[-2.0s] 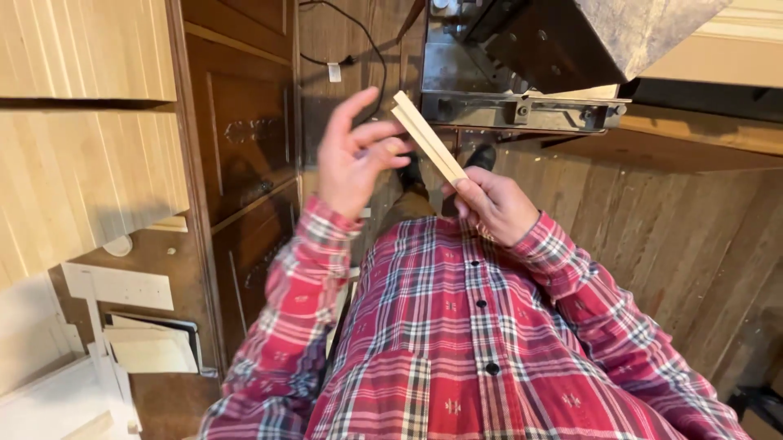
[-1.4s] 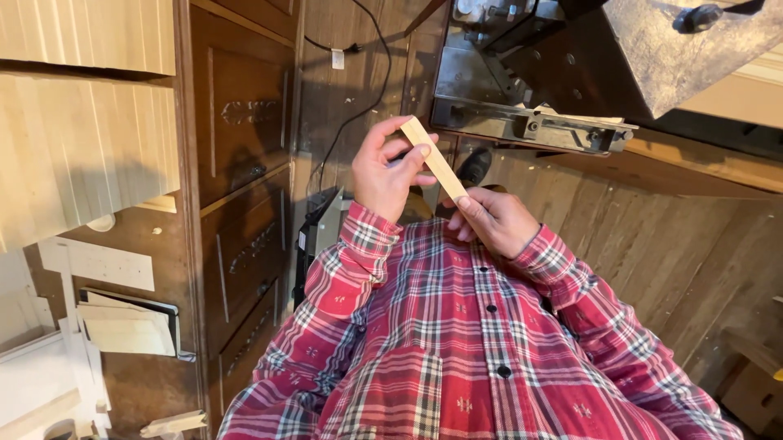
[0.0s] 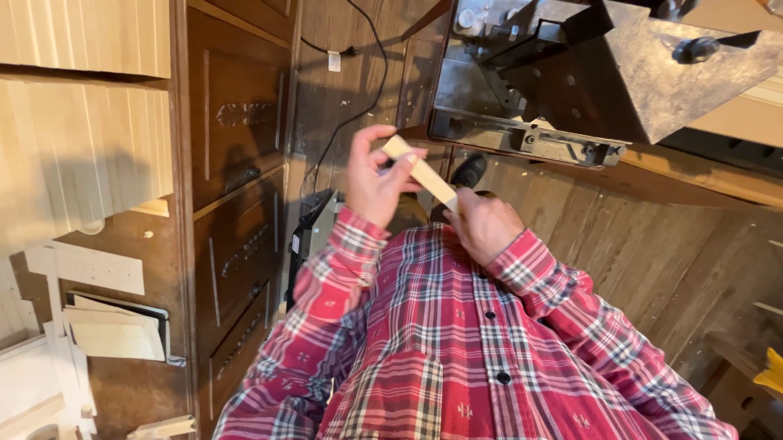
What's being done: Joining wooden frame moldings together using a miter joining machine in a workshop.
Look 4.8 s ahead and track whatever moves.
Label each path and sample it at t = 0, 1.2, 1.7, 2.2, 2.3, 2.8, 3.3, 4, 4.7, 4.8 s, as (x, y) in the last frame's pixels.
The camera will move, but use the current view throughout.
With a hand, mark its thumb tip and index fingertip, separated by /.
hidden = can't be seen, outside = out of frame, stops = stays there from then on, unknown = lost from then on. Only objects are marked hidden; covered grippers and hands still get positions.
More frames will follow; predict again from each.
pale mitered wooden molding strip: (426, 176) (413, 87) (407, 85) (410, 84) (409, 83) (419, 70) stops
left hand: (407, 153)/(391, 127) (367, 97)/(372, 86) (370, 89)/(374, 81) (385, 82)/(401, 77) (384, 84)/(399, 82) (391, 73)/(407, 69) stops
right hand: (446, 211)/(459, 207) (391, 120)/(433, 67) (396, 111)/(424, 85) (397, 116)/(432, 83) (401, 114)/(428, 82) (405, 106)/(440, 59) (410, 103)/(444, 55) (407, 103)/(442, 59) stops

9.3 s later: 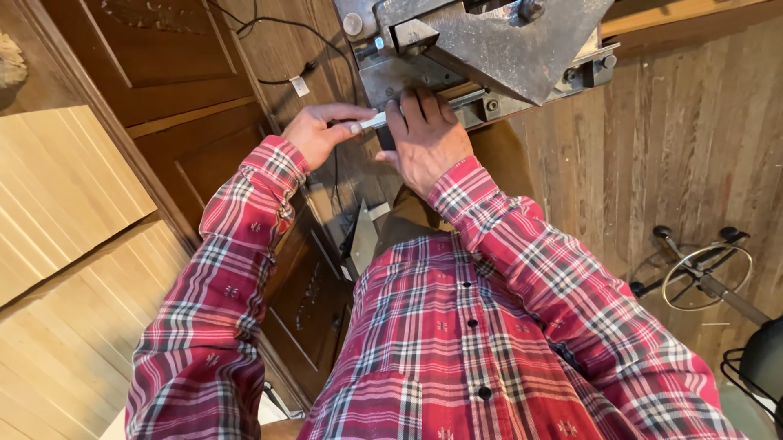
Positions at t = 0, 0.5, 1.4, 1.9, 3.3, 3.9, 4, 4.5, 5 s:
pale mitered wooden molding strip: (382, 119) (380, 117) (507, 187) (636, 112) outside outside stops
pale mitered wooden molding strip: hidden hidden (499, 190) (603, 130) (717, 76) (741, 55) (690, 68) (672, 147) (659, 188)
left hand: (354, 128)/(371, 117) (358, 131)/(372, 117) (453, 210)/(472, 200) (560, 161)/(568, 147) (670, 125)/(664, 116) (683, 110)/(683, 99) (670, 108)/(672, 97) (616, 193)/(621, 183) (578, 229)/(581, 222)
right hand: (378, 158)/(396, 104) (378, 154)/(396, 101) (512, 182)/(499, 172) (636, 98)/(613, 101) outside (666, 79)/(647, 75) (665, 102)/(635, 96) (639, 156)/(611, 165) (640, 185)/(612, 190)

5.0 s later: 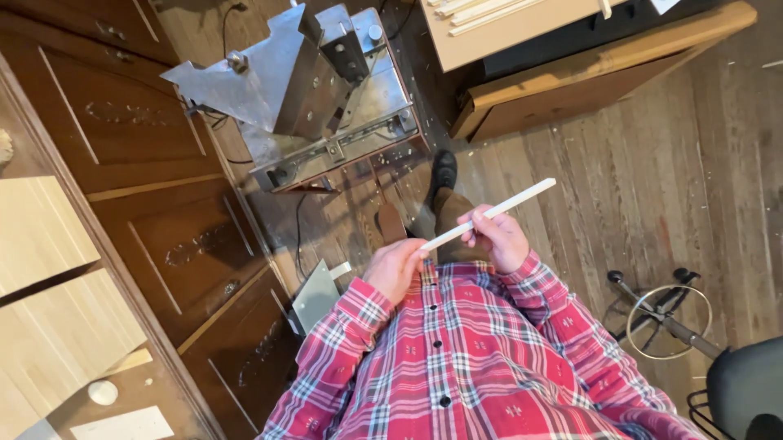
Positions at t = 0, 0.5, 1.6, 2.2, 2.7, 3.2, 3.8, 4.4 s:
pale mitered wooden molding strip: (495, 17) (495, 17) (495, 17) (547, 0) outside stops
pale mitered wooden molding strip: (486, 216) (539, 149) (540, 137) (564, 124) (570, 121) stops
pale mitered wooden molding strip: hidden hidden hidden outside outside outside (559, 0) (559, 0)
left hand: (421, 252)/(426, 247) (475, 195)/(472, 192) (523, 221)/(517, 213) (543, 203)/(535, 198) (547, 200)/(540, 195) stops
right hand: (479, 216)/(463, 223) (539, 150)/(530, 160) (546, 10)/outside (561, 13)/(558, 16) outside outside outside outside

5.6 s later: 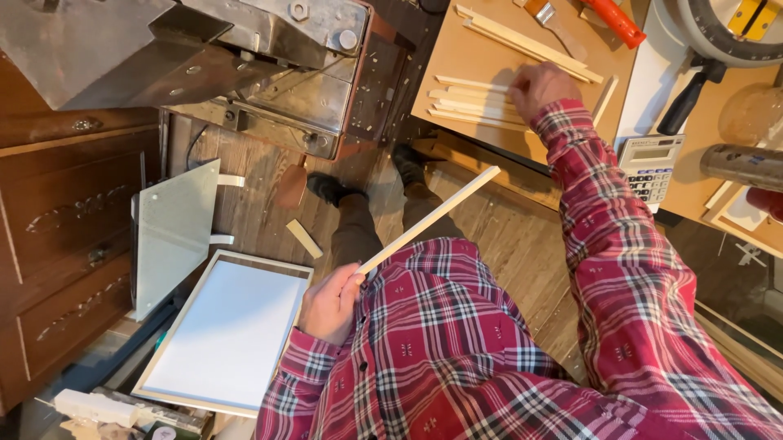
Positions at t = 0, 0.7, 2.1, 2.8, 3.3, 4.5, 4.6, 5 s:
pale mitered wooden molding strip: (427, 221) (426, 219) (434, 221) (439, 230) (442, 223) (526, 62) (528, 66) (510, 82)
pale mitered wooden molding strip: (526, 50) (517, 56) (500, 95) hidden hidden hidden hidden hidden
pale mitered wooden molding strip: (522, 39) (522, 39) (511, 80) (511, 79) hidden hidden hidden hidden
short wooden molding offcut: (602, 105) (602, 105) (602, 105) (602, 105) (602, 105) (602, 105) (602, 105) (623, 118)
left hand: (356, 277)/(357, 266) (356, 275)/(356, 265) (357, 274)/(357, 264) (358, 275)/(360, 264) (365, 238)/(361, 229) (375, 246)/(354, 205) stops
right hand: (514, 88)/(520, 85) (522, 78)/(530, 76) (509, 95)/(519, 74) (498, 122)/(512, 88) (483, 223)/(471, 218) (499, 112)/(514, 103) (500, 114)/(513, 103) (560, 128)/(578, 124)

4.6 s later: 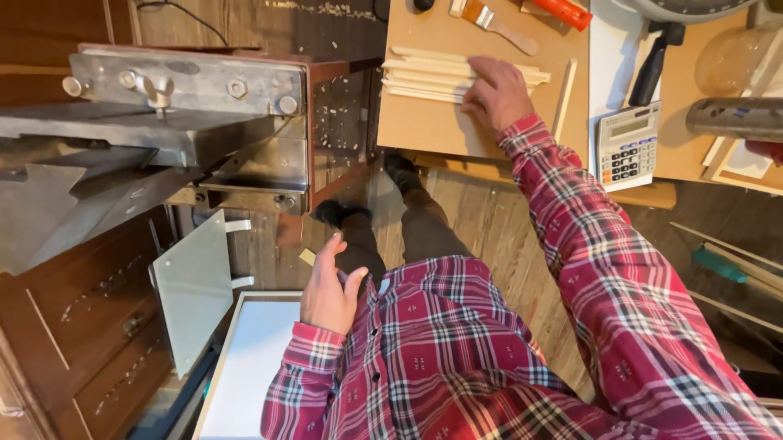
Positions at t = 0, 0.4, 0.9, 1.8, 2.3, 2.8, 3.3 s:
pale mitered wooden molding strip: (462, 61) (448, 82) (448, 82) (448, 82) hidden hidden hidden
short wooden molding offcut: (564, 99) (562, 96) (488, 207) (451, 344) (611, 350) (781, 377) outside
left hand: (362, 271)/(334, 235) (366, 275)/(337, 239) (391, 290)/(381, 262) (383, 285)/(388, 272) (520, 285)/(521, 278) (641, 299)/(634, 291) (758, 308)/(755, 298)
right hand: (463, 106)/(472, 93) (527, 105)/(544, 97) (481, 202)/(477, 191) (641, 389)/(637, 385) outside outside unknown

